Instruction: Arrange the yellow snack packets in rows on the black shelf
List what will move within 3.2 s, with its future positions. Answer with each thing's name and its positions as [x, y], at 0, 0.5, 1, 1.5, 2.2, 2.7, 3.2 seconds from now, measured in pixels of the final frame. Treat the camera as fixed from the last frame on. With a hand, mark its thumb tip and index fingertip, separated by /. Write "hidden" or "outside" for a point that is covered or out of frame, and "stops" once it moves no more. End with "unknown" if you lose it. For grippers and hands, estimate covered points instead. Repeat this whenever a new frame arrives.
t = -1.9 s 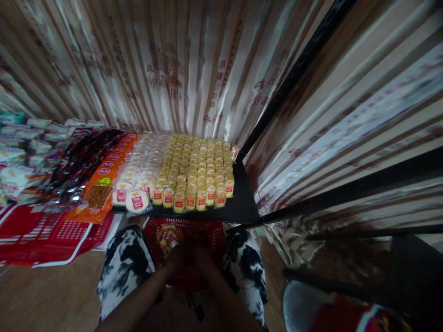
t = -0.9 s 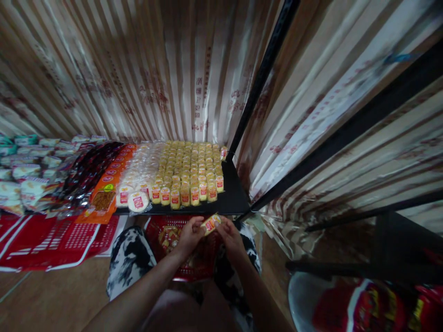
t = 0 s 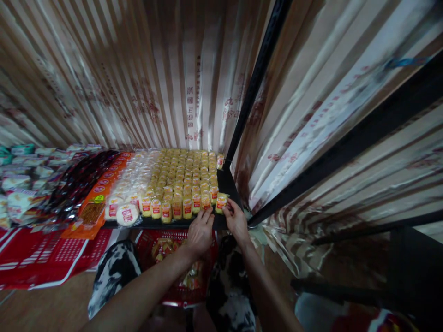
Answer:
yellow snack packet with red label: [221, 203] [216, 200] [214, 198] [214, 196] stops
left hand: [208, 226]/[214, 215] [205, 225]/[211, 216] [207, 224]/[213, 215] [210, 221]/[217, 208] [212, 220]/[217, 205] stops
right hand: [223, 206]/[225, 199] [218, 204]/[217, 196] [217, 204]/[216, 196] [218, 207]/[217, 196] [224, 186]/[221, 180] [223, 179]/[218, 175] [222, 174]/[215, 171]

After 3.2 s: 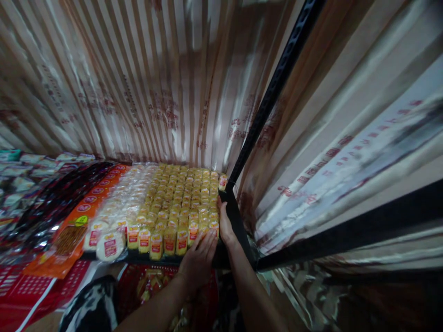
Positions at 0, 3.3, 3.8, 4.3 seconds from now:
right hand: [225, 201]/[217, 195] [221, 178]/[210, 178] unknown

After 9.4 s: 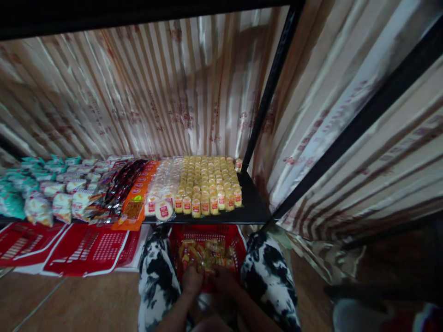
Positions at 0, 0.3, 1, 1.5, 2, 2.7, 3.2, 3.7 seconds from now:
yellow snack packet with red label: hidden hidden [241, 232] [249, 222] [250, 193] [247, 173] [247, 175] [243, 172]
left hand: [199, 268]/[200, 267] [206, 253]/[207, 255] [235, 233]/[234, 238] [245, 223]/[244, 228] [248, 197]/[249, 192] [242, 170]/[243, 170] [246, 165]/[247, 169] [239, 166]/[240, 167]
right hand: [210, 277]/[207, 276] [215, 257]/[216, 248] [244, 230]/[242, 223] [250, 224]/[246, 218] [253, 196]/[252, 189] [250, 174]/[251, 172] [249, 175]/[250, 175] [246, 172]/[246, 171]

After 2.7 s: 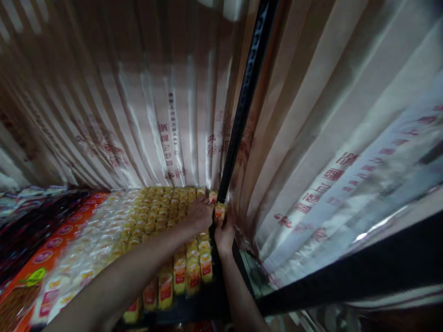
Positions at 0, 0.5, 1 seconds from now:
left hand: [211, 213]/[213, 212] [219, 200]/[220, 205] [210, 199]/[211, 201]

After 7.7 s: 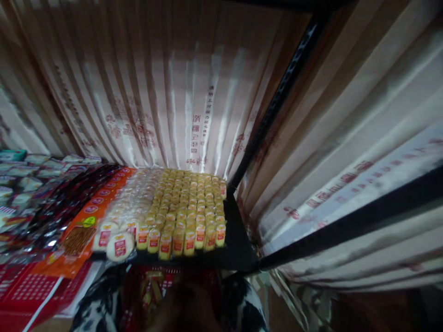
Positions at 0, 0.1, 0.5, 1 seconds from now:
yellow snack packet with red label: hidden hidden [198, 291] [215, 266]
left hand: [193, 290]/[194, 283] [193, 301]/[197, 286] [200, 302]/[203, 293] [212, 271]/[213, 262]

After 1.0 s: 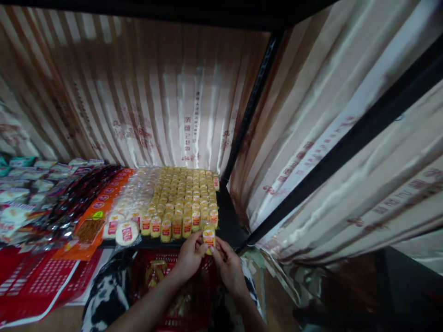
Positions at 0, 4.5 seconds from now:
yellow snack packet with red label: [209, 239] [217, 185]
left hand: [206, 242]/[208, 237] [161, 276]/[160, 275]

